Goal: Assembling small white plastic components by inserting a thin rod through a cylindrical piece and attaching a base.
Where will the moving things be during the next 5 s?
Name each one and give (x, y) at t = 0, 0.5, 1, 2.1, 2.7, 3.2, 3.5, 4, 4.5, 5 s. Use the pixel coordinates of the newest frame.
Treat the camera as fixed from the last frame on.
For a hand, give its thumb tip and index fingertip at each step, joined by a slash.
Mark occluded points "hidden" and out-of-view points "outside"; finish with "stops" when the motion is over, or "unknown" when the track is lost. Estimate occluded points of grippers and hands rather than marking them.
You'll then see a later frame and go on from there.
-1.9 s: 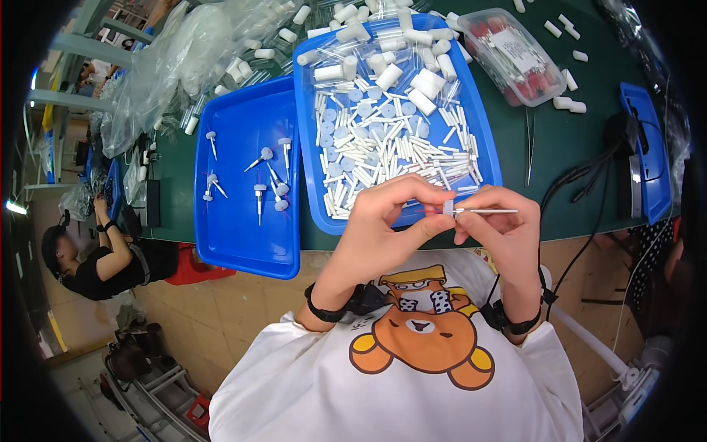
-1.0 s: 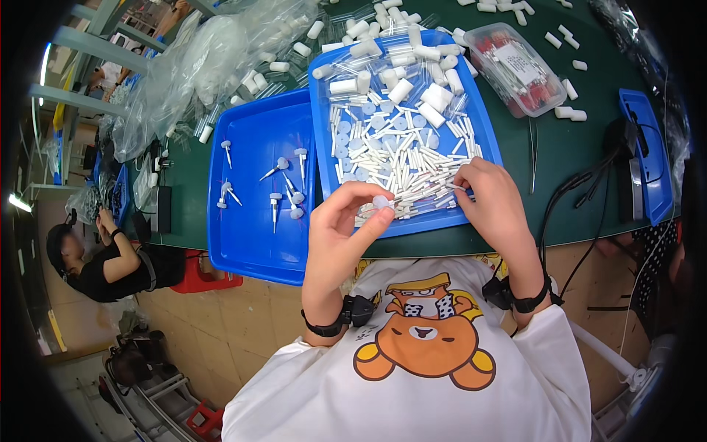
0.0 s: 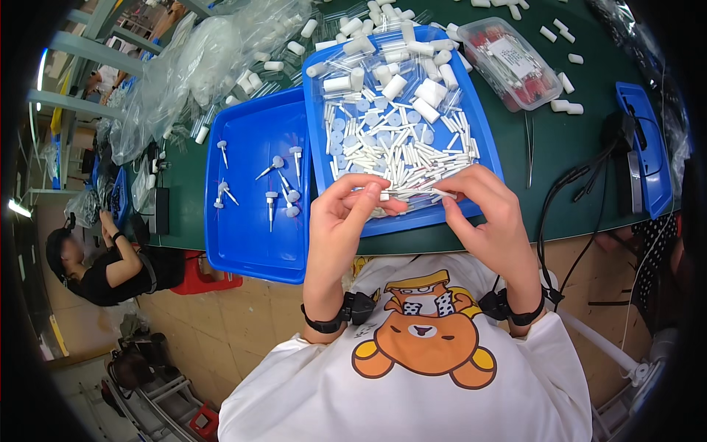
thin rod with round base: (389, 196) (389, 195) (401, 207) (405, 221) (406, 219) (292, 197) stops
thin white sleeve tube: (443, 193) (444, 193) (439, 203) (419, 224) (344, 197) (303, 182) (283, 183) stops
left hand: (373, 185)/(387, 185) (375, 183)/(391, 188) (391, 193)/(398, 205) (403, 194)/(407, 223) (403, 191)/(409, 222) (285, 200)/(285, 198) (275, 218)/(266, 213) (352, 206)/(346, 193) (389, 187)/(383, 173) (388, 184)/(383, 174)
right hand: (451, 201)/(445, 188) (451, 201)/(446, 188) (440, 211)/(442, 199) (421, 237)/(422, 217) (421, 229)/(420, 212) (454, 179)/(449, 169) (445, 183)/(445, 174) (427, 190)/(427, 183) (469, 168)/(470, 164) (468, 180)/(471, 172)

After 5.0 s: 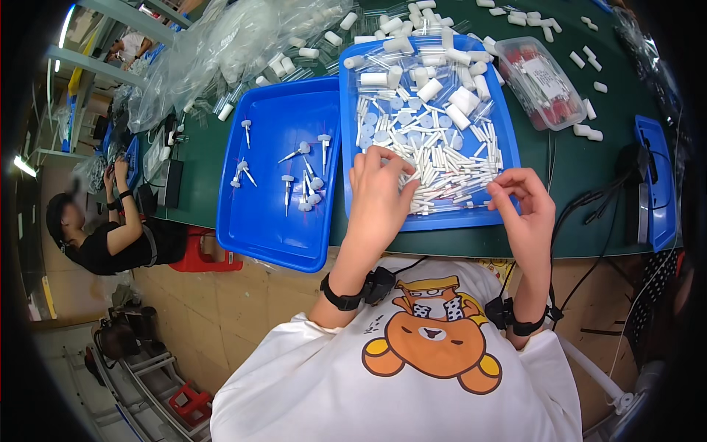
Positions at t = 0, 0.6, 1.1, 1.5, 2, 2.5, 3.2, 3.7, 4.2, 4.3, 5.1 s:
thin rod with white collar: (492, 188) (464, 195) (460, 197) (454, 203) (463, 200) (461, 200) (465, 200) (490, 197) (480, 210) (482, 210) (475, 204)
thin white sleeve tube: hidden (428, 177) (434, 182) (444, 201) (443, 201) (444, 201) (445, 202) (475, 197) (481, 202) (483, 203) (493, 211)
left hand: (412, 184)/(408, 173) (425, 183)/(424, 174) (431, 189)/(429, 180) (440, 207)/(440, 198) (437, 207)/(439, 199) (437, 208)/(440, 200) (433, 208)/(436, 198) (422, 188)/(423, 162) (405, 174)/(408, 156) (406, 175)/(410, 157) (405, 176)/(395, 163)
right hand: (492, 189)/(495, 181) (474, 200)/(472, 189) (471, 201)/(469, 190) (464, 209)/(462, 196) (463, 209)/(467, 180) (462, 208)/(465, 183) (466, 210)/(469, 183) (484, 207)/(492, 190) (477, 219)/(479, 207) (476, 220)/(477, 207) (474, 213)/(479, 199)

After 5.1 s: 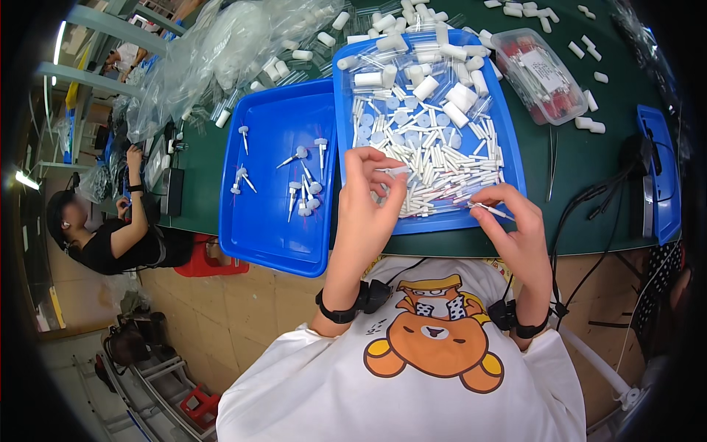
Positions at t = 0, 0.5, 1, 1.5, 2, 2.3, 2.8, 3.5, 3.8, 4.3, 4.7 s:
thin rod with white collar: (475, 204) (469, 219) (469, 220) hidden hidden hidden (459, 225) (461, 231) (462, 233) (342, 189) (324, 188)
thin white sleeve tube: (494, 211) (489, 224) (489, 223) hidden hidden hidden (482, 231) (483, 232) (481, 230) (354, 183) (333, 181)
round translucent base: (398, 171) (432, 203) (430, 204) (435, 203) (435, 203) (447, 218) (446, 222) (448, 230) (447, 234) (333, 192) (318, 193)
left hand: (404, 177)/(393, 165) (433, 223)/(426, 192) (427, 224)/(432, 190) (427, 218)/(439, 193) (428, 217)/(438, 192) (439, 234)/(449, 203) (442, 240)/(450, 207) (446, 241)/(452, 215) (440, 244)/(448, 221) (337, 202)/(333, 184) (308, 191)/(296, 177)
right hand: (475, 214)/(479, 199) (468, 225)/(468, 214) (470, 226)/(469, 215) (471, 226)/(470, 215) (467, 235)/(466, 224) (460, 236)/(460, 221) (460, 233)/(462, 217) (462, 231)/(456, 221) (458, 233)/(450, 228) (482, 180)/(480, 166) (472, 174)/(471, 166)

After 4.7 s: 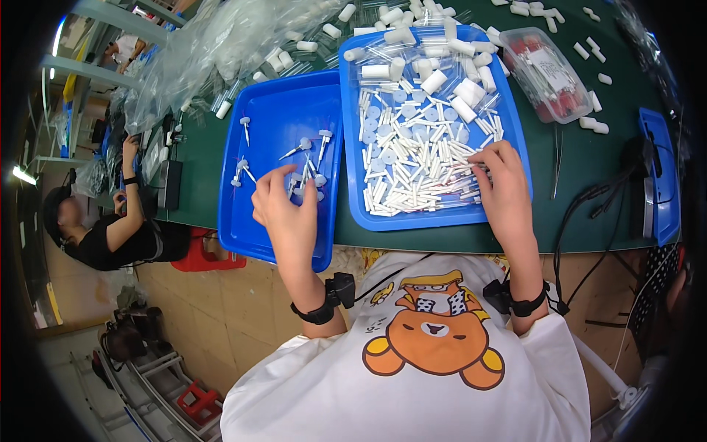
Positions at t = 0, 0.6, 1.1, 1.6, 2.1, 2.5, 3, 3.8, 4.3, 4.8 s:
thin rod with white collar: (332, 179) (307, 178) stops
thin white sleeve tube: (341, 172) (312, 169) stops
round translucent base: (325, 184) (304, 185) stops
thin rod with white collar: (476, 166) (481, 168) (479, 171) (477, 176) (472, 183) (466, 198) (469, 200) (475, 207) (458, 208) (427, 189)
round translucent base: hidden hidden (419, 145) (434, 150) (445, 173) (451, 189) (456, 200) (465, 206) (449, 203) (416, 187)
left hand: (313, 183)/(300, 169) (412, 152)/(421, 132) (417, 156)/(417, 139) (435, 163)/(430, 144) (443, 189)/(440, 164) (446, 198)/(442, 176) (455, 219)/(457, 187) (462, 221)/(463, 195) (447, 217)/(447, 191) (418, 204)/(417, 176)
right hand: (479, 170)/(478, 161) (484, 173)/(483, 165) (481, 177)/(480, 167) (479, 183)/(478, 170) (480, 191)/(479, 179) (469, 205)/(469, 189) (469, 210)/(473, 197) (475, 214)/(476, 204) (470, 210)/(474, 203) (469, 183)/(475, 175)

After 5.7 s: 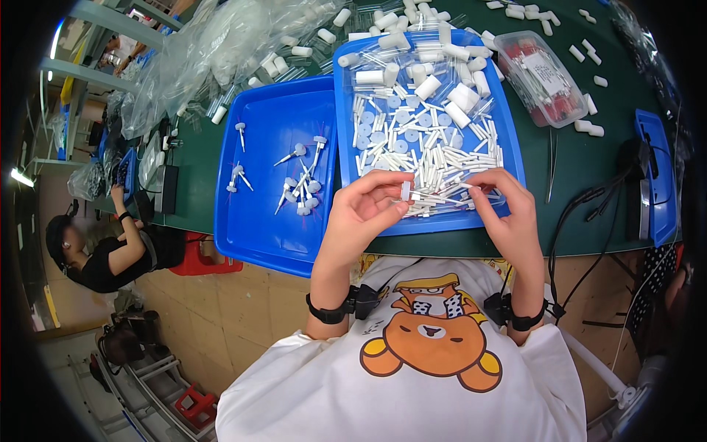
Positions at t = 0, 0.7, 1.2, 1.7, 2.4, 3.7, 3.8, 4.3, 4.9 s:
thin rod with white collar: (416, 194) (415, 192) (435, 204) (437, 205) (441, 203) hidden hidden hidden hidden
round translucent base: (405, 192) (404, 190) (426, 201) (427, 202) (431, 199) (438, 215) (438, 216) (420, 201) (353, 181)
thin white sleeve tube: (468, 187) (472, 190) (461, 206) (458, 208) (452, 208) hidden hidden hidden hidden
left hand: (405, 209)/(408, 177) (404, 207)/(403, 177) (426, 219)/(424, 194) (425, 219)/(424, 196) (432, 214)/(427, 193) (439, 235)/(440, 199) (437, 237)/(438, 202) (425, 218)/(418, 186) (353, 188)/(349, 173)
right hand: (474, 193)/(473, 183) (474, 197)/(476, 187) (459, 211)/(462, 199) (453, 212)/(458, 200) (447, 218)/(452, 205) (455, 223)/(458, 213) (452, 225)/(458, 216) (447, 230)/(453, 222) (464, 212)/(463, 205)

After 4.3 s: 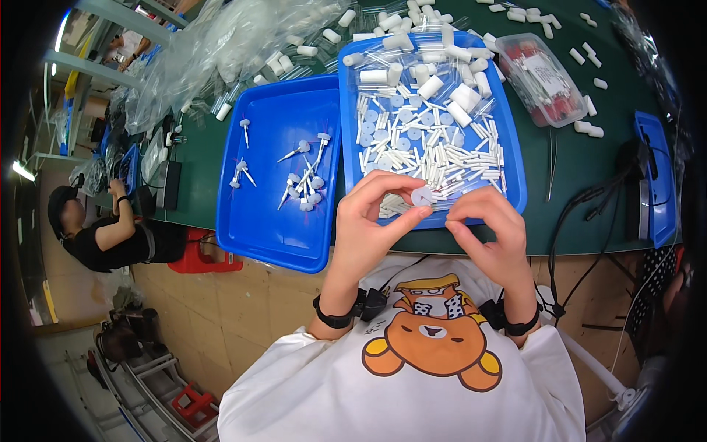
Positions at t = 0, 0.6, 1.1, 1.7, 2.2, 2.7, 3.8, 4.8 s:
round translucent base: (422, 197) (356, 177) hidden hidden hidden hidden hidden hidden
left hand: (426, 214)/(420, 181) (356, 184)/(352, 169) (373, 203)/(359, 189) (471, 246)/(471, 243) (446, 248)/(444, 247) (435, 256)/(434, 251) (467, 216)/(465, 203) (425, 81)/(419, 86)
right hand: (449, 226)/(455, 217) (465, 208)/(464, 201) (453, 230)/(452, 223) (479, 247)/(481, 234) (458, 251)/(460, 242) (449, 263)/(451, 254) (493, 155)/(498, 134) (489, 110)/(489, 104)

